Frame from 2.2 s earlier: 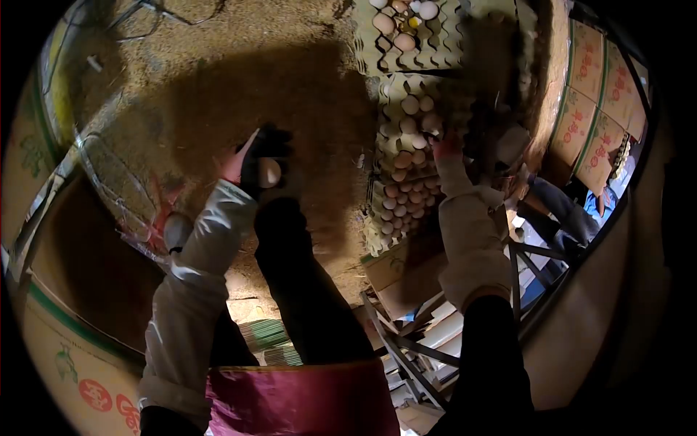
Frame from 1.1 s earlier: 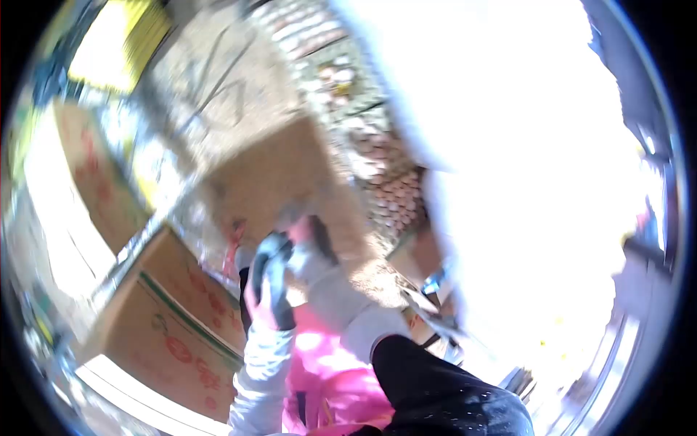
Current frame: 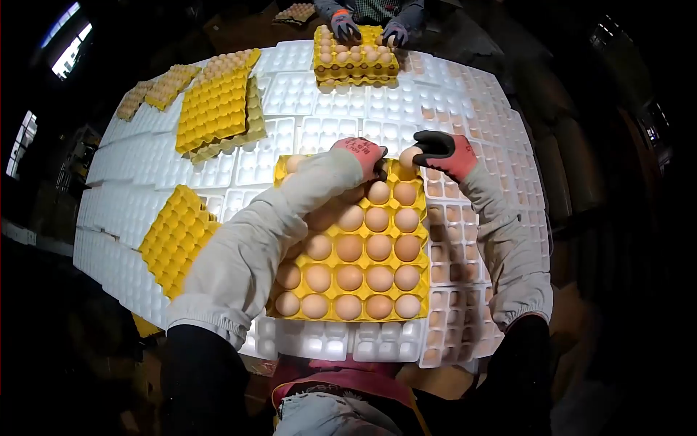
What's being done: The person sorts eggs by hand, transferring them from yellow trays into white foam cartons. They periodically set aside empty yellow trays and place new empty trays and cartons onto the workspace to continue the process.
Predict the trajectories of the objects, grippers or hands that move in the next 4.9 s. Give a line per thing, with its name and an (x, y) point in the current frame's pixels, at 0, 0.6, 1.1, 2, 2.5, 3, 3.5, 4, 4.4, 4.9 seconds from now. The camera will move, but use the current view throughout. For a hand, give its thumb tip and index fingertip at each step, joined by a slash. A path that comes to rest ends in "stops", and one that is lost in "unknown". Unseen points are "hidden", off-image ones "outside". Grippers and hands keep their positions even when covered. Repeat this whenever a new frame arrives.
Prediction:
handful of brown eggs: (411, 158) (369, 129) (384, 119) (401, 176) (406, 158) (406, 158) hidden hidden hidden hidden
handful of brown eggs: (376, 180) (292, 161) (299, 153) (383, 157) (380, 155) (380, 155) hidden hidden hidden hidden
handful of brown eggs: hidden hidden hidden hidden hidden (447, 188) (419, 225) (485, 286) (425, 373) (403, 346)
handful of brown eggs: hidden hidden hidden hidden hidden (379, 192) (373, 211) (387, 210) (383, 300) (369, 338)
left hand: (375, 180)/(379, 158) (291, 171)/(289, 153) (290, 190)/(289, 168) (359, 178)/(375, 170) (416, 143)/(429, 132) (366, 205)/(383, 173) (374, 216)/(365, 196) (377, 230)/(389, 208) (369, 317)/(389, 290) (356, 355)/(370, 341)
right hand: (425, 157)/(419, 137) (366, 127)/(347, 111) (396, 97)/(370, 104) (401, 165)/(411, 153) (442, 155)/(445, 140) (450, 183)/(431, 169) (432, 243)/(421, 213) (510, 277)/(488, 261) (442, 368)/(429, 355) (408, 335)/(419, 320)

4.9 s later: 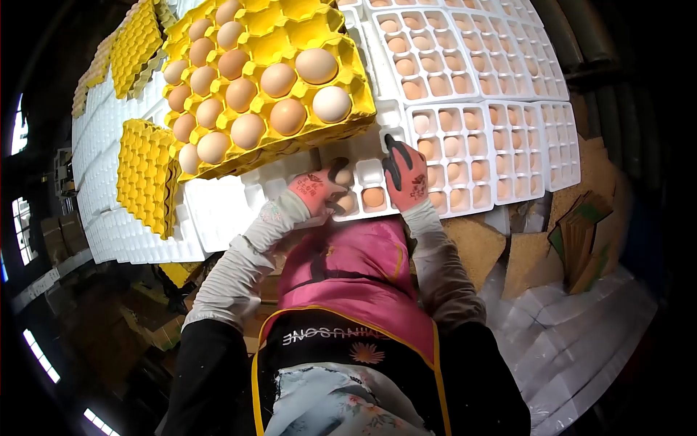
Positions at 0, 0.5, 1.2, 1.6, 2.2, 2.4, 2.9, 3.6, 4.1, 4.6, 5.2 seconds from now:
empty yellow egg trays: (147, 177) (147, 177) (147, 177) (147, 177) (147, 177) (147, 177) (147, 177) (142, 179) (123, 39) (132, 46) (147, 35)
stack of empty egg trays: (137, 49) (137, 49) (137, 49) (137, 49) (137, 49) (137, 49) (137, 49) (137, 49) (137, 49) (137, 49) (175, 44)
white foam egg carton: (365, 180) (383, 154) (387, 151) (387, 157) (387, 157) (386, 151) (377, 174) hidden hidden hidden hidden
left hand: (332, 215)/(346, 193) (382, 193)/(391, 176) (388, 181)/(398, 165) (383, 185)/(393, 168) (383, 184)/(390, 169) (386, 182)/(395, 167) (388, 181)/(391, 167) (150, 211)/(150, 209) (101, 140)/(101, 133) (101, 85)/(113, 77) (129, 70)/(134, 71)
right hand: (390, 174)/(397, 150) (572, 146)/(585, 148) (555, 78)/(563, 92) (551, 78)/(561, 70) (563, 82)/(571, 82) (555, 87)/(561, 93) (556, 126)/(575, 133) (172, 200)/(182, 197) (117, 48)/(123, 46) (141, 9)/(156, 9) (159, 14)/(165, 15)

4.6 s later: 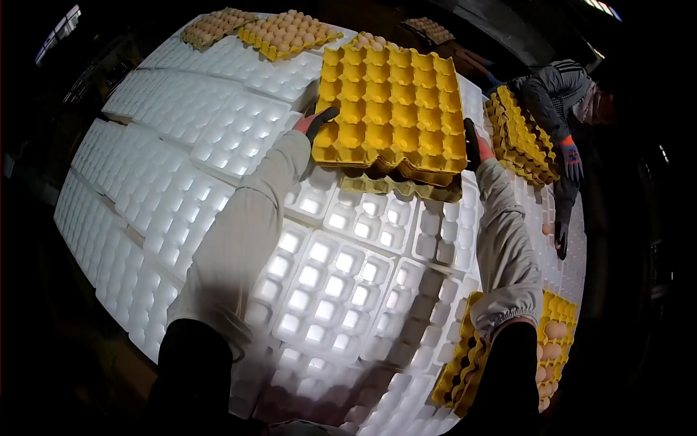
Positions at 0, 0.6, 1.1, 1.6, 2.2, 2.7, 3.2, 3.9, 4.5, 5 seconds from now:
yellow egg tray: (553, 349) (553, 349) (553, 349) (530, 365) (540, 359) (526, 381) (438, 403) (430, 397) stops
stack of filled yellow egg trays: (463, 360) (463, 360) (463, 360) (491, 363) (501, 362) (491, 373) (409, 391) hidden hidden (513, 401)
empty yellow egg trays: (390, 111) (410, 128) (428, 154) hidden hidden hidden hidden hidden hidden hidden
stack of empty egg trays: (397, 183) (408, 168) (408, 174) (409, 142) stops
handful of brown eggs: hidden hidden hidden hidden hidden hidden (422, 350) (462, 407) (438, 403) (545, 322)
handful of brown eggs: hidden hidden hidden hidden hidden hidden (372, 355) (380, 419) outside (554, 363)
left hand: (334, 103)/(342, 110) (366, 136)/(346, 129) (391, 168)/(388, 149) (464, 341)/(461, 337) (482, 341)/(480, 333) (442, 376)/(443, 362) (332, 379)/(324, 364) (391, 430)/(407, 408) outside (541, 383)/(554, 363)
right hand: (467, 118)/(456, 128) (476, 160)/(463, 157) (451, 344)/(484, 305) (565, 356)/(557, 351) unknown

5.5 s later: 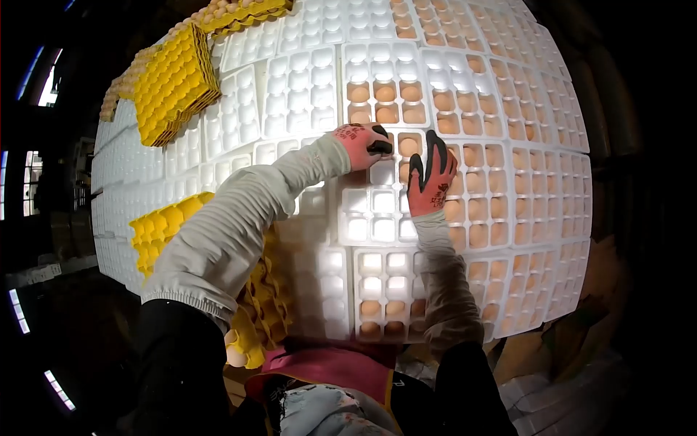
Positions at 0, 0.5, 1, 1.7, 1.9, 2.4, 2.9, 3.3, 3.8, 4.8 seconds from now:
handful of brown eggs: (407, 158) hidden hidden hidden hidden (398, 172) hidden hidden hidden hidden
handful of brown eggs: (376, 150) hidden hidden hidden hidden (350, 175) hidden hidden hidden hidden
handful of brown eggs: hidden (156, 320) (155, 334) (170, 324) (157, 326) (395, 239) (404, 222) hidden hidden hidden
handful of brown eggs: hidden (142, 320) (105, 319) (107, 348) (148, 337) (295, 355) (360, 212) hidden hidden hidden
left hand: (374, 171)/(390, 154) (132, 241)/(133, 210) (119, 303)/(116, 284) (117, 333)/(118, 310) (170, 347)/(161, 331) (314, 368)/(312, 339) (349, 223)/(359, 211) (395, 272)/(391, 242) (198, 350)/(181, 327) (192, 353)/(184, 340)
right hand: (411, 170)/(430, 142) (194, 320)/(172, 292) (154, 345)/(149, 321) (172, 329)/(165, 317) (157, 342)/(157, 321) (386, 252)/(399, 231) (411, 202)/(415, 177) (432, 260)/(442, 225) (211, 375)/(202, 340) (215, 368)/(204, 356)

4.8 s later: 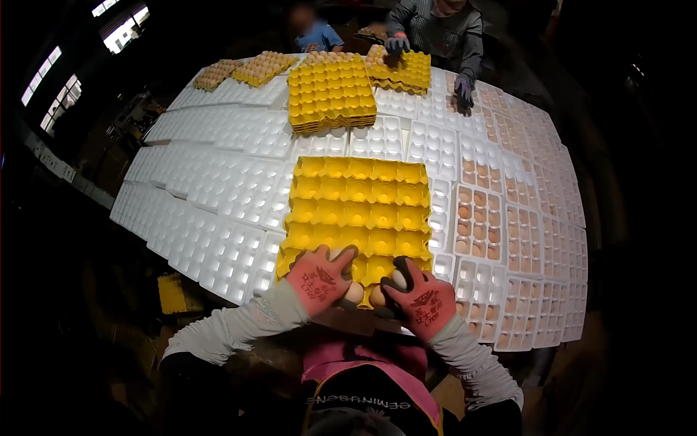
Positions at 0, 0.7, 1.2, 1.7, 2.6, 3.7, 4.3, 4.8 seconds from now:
yellow egg tray: (357, 223) (357, 223) (357, 223) (356, 227) (331, 93) stops
handful of brown eggs: (387, 289) (475, 303) hidden hidden hidden hidden hidden hidden
handful of brown eggs: (348, 289) (476, 290) hidden hidden hidden hidden hidden hidden
handful of brown eggs: hidden hidden hidden hidden (311, 167) (345, 195) (443, 167) (446, 165)
handful of brown eggs: hidden hidden hidden hidden (289, 181) (316, 207) (418, 154) (421, 156)
left hand: (337, 301)/(345, 279) (474, 309)/(482, 288) (500, 285)/(510, 264) (292, 246)/(276, 226) (290, 164)/(298, 147) (304, 230)/(314, 213) (409, 163)/(422, 154) (445, 157)/(453, 146)
right hand: (389, 307)/(390, 286) (486, 303)/(495, 289) (523, 273)/(533, 259) (425, 266)/(429, 240) (314, 145)/(315, 131) (350, 209)/(351, 197) (439, 165)/(449, 163) (470, 143)/(476, 132)

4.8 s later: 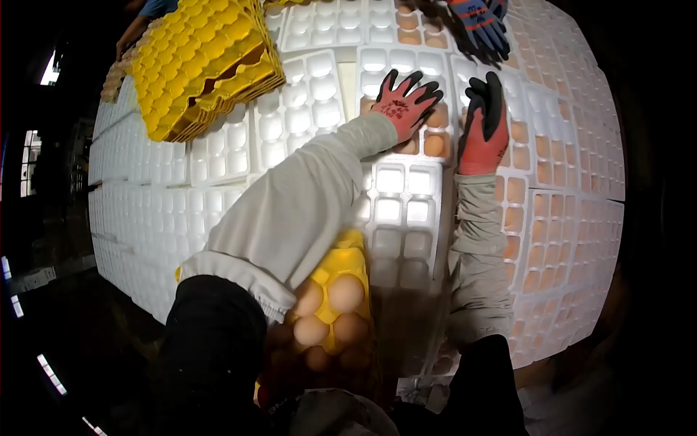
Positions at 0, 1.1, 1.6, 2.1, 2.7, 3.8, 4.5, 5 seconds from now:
stack of filled yellow egg trays: (321, 316) (321, 316) (321, 316) (321, 316) (321, 316) (227, 292) (220, 284) (220, 284)
handful of brown eggs: hidden (349, 365) (373, 383) (394, 221) (402, 209) hidden hidden hidden
handful of brown eggs: hidden (212, 324) (277, 362) (358, 200) (357, 197) hidden hidden hidden
white foam egg carton: hidden hidden hidden hidden hidden (104, 201) (133, 154) (138, 154)
white foam egg carton: hidden hidden hidden hidden hidden hidden (221, 151) (242, 149)
left hand: (426, 114)/(439, 93) (226, 321)/(214, 284) (279, 362)/(285, 335) (336, 216)/(366, 199) (216, 153)/(225, 118) (158, 268)/(173, 259) (165, 153)/(152, 135) (130, 154)/(126, 143)
right hand: (476, 106)/(489, 79) (372, 360)/(362, 306) (387, 379)/(388, 339) (392, 226)/(413, 195) (421, 274)/(425, 248) (332, 303)/(334, 293) (236, 169)/(233, 132) (251, 159)/(253, 130)

